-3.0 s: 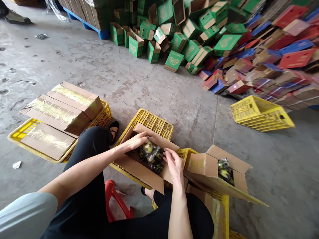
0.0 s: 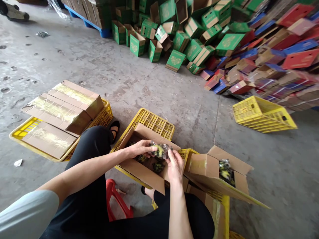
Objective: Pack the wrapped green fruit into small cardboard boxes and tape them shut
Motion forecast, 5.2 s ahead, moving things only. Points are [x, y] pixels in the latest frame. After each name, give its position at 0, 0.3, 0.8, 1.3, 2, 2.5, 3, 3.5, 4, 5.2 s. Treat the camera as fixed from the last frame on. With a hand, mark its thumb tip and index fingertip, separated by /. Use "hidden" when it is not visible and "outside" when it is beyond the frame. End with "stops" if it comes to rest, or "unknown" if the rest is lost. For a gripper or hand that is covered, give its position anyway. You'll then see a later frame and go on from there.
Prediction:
plastic-wrapped green fruit: [159, 151] [159, 150] [159, 151] [159, 149] [159, 150] [157, 150] [143, 157] stops
plastic-wrapped green fruit: hidden hidden hidden hidden hidden hidden [157, 158] [155, 157] [159, 158] [159, 150]
left hand: [159, 148]/[158, 147] [158, 150]/[159, 145] [157, 147]/[157, 145] [157, 150]/[158, 141] [157, 149]/[156, 143] [155, 146]/[156, 141] [153, 144]/[150, 143] [154, 148]/[153, 146] [158, 152]/[160, 151] [158, 153]/[158, 145]
right hand: [169, 149]/[167, 151] [167, 151]/[165, 148] [166, 154]/[165, 153] [166, 150]/[166, 144] [168, 150]/[165, 144] [170, 149]/[163, 146] [159, 156]/[157, 153] [158, 156]/[156, 155] [176, 153]/[168, 160] [165, 150]/[165, 144]

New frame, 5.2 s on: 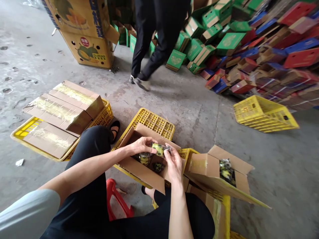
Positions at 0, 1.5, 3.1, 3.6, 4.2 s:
left hand: [158, 153]/[158, 144] [158, 148]/[157, 148] [158, 150]/[161, 139] [157, 140]/[155, 144] [156, 137]/[154, 143]
right hand: [165, 150]/[165, 144] [166, 149]/[162, 148] [167, 149]/[166, 144] [162, 150]/[162, 144] [173, 148]/[164, 149]

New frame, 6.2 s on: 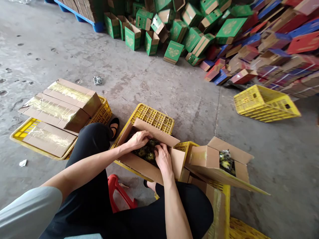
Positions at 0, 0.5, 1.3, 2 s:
plastic-wrapped green fruit: [152, 156] [151, 156] [151, 141] [145, 137]
left hand: [145, 139]/[152, 139] [146, 141]/[153, 140] [154, 133]/[156, 136] [151, 129]/[152, 132]

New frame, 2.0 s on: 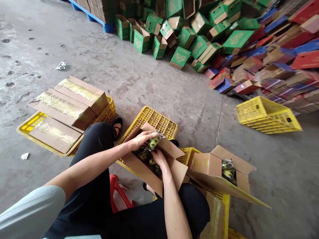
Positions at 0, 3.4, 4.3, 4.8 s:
small open cardboard box: [153, 159] [138, 172] [140, 169] [137, 173]
plastic-wrapped green fruit: [154, 142] [138, 170] [137, 162] [143, 166]
left hand: [157, 133]/[157, 136] [141, 156]/[145, 169] [136, 158]/[140, 146] [140, 169]/[139, 161]

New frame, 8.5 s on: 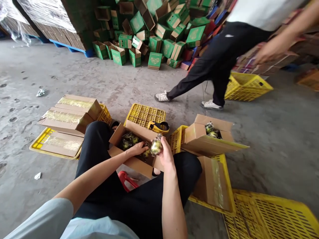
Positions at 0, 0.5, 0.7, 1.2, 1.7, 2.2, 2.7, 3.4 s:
plastic-wrapped green fruit: [156, 146] [154, 146] [152, 147] [144, 150] [144, 150] [140, 150] [140, 151] [143, 152]
left hand: [148, 147]/[147, 147] [144, 150]/[148, 148] [139, 149]/[144, 144] [137, 149]/[141, 147] [136, 146]/[141, 144] [134, 144]/[142, 143] [133, 144]/[141, 139] [137, 153]/[138, 147]
right hand: [162, 137]/[157, 137] [155, 138]/[154, 136] [151, 143]/[154, 138] [145, 152]/[143, 143] [149, 150]/[145, 149] [140, 146]/[139, 143] [144, 147]/[139, 145] [148, 145]/[146, 142]

